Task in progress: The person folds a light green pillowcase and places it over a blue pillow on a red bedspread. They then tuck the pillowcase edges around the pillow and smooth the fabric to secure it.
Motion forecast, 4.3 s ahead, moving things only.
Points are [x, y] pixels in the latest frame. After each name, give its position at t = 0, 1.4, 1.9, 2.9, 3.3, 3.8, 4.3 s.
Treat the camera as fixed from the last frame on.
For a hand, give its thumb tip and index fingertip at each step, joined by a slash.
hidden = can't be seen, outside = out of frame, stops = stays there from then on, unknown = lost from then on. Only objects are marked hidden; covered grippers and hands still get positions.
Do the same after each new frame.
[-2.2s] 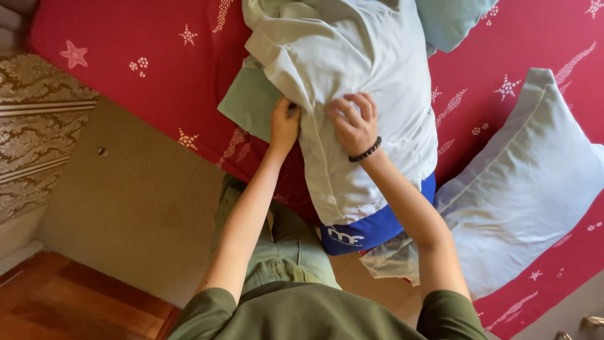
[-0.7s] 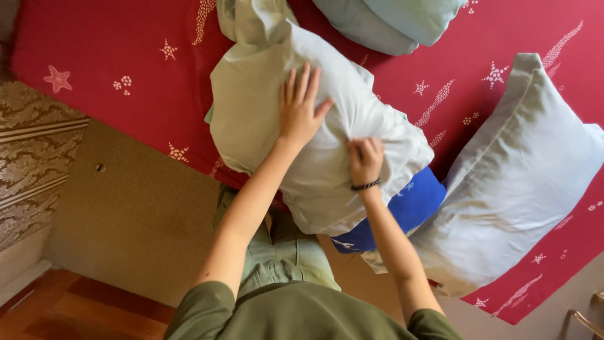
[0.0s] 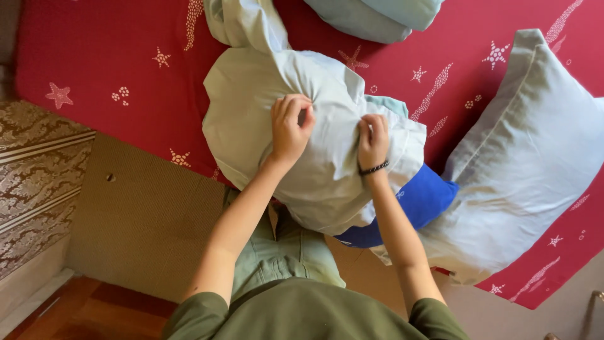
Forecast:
light green pillowcase: [307, 132] [259, 125] [250, 123] [288, 124] [286, 123] [289, 126] [289, 134]
blue pillow: [411, 203] [389, 207] [380, 202] [387, 211] [395, 204] [383, 220] [377, 222]
left hand: [311, 108]/[308, 107] [293, 117]/[284, 92] [328, 160]/[327, 157] [312, 119]/[301, 91] [379, 174]/[378, 166] [299, 150]/[299, 148] [248, 167]/[230, 158]
right hand: [360, 123]/[361, 121] [348, 162]/[348, 159] [339, 146]/[342, 141] [389, 175]/[392, 165] [379, 169]/[384, 156] [386, 171]/[389, 161] [399, 160]/[403, 151]

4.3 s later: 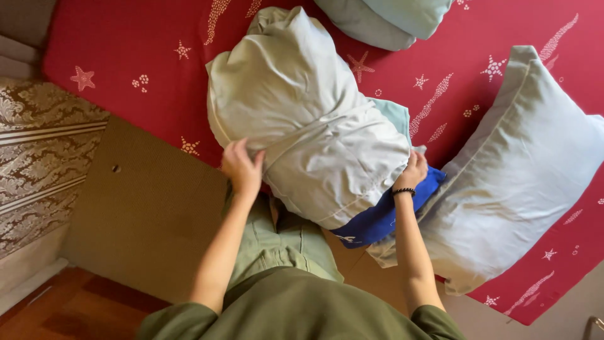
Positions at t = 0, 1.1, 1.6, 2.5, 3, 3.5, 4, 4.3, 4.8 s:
light green pillowcase: [302, 123] [273, 121] [267, 123] [276, 118] [318, 105] [303, 108] [322, 78] [253, 16] [264, 37]
blue pillow: [382, 212] [373, 182] [367, 177] [378, 179] [399, 184] [408, 173] [429, 162] [364, 100] [354, 86]
left hand: [261, 150]/[244, 140] [252, 88]/[251, 80] [236, 72]/[232, 76] [351, 121]/[349, 119] [424, 145]/[418, 144] [335, 192]/[329, 191] [374, 193]/[368, 195] [292, 139]/[279, 122] [268, 127]/[263, 118]
right hand: [405, 156]/[410, 148] [344, 125]/[346, 117] [344, 112]/[343, 108] [399, 160]/[399, 156] [379, 151]/[385, 144] [367, 198]/[374, 190] [399, 159]/[399, 162] [321, 149]/[336, 131] [300, 116]/[292, 105]

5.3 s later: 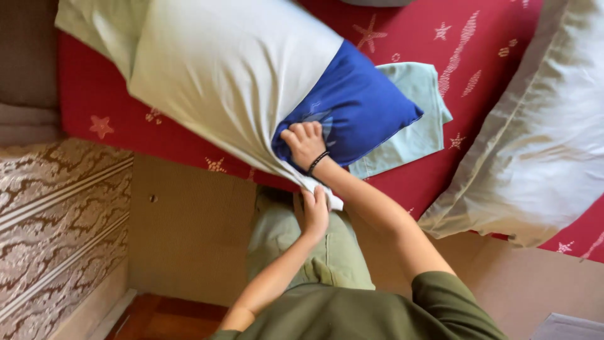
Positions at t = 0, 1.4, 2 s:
light green pillowcase: [222, 66] [230, 50] [436, 91]
blue pillow: [349, 104] [327, 164] [385, 218]
left hand: [319, 189]/[313, 185] [340, 114]/[340, 117] [486, 209]/[497, 200]
right hand: [287, 140]/[282, 133] [333, 162]/[349, 122] [390, 175]/[383, 166]

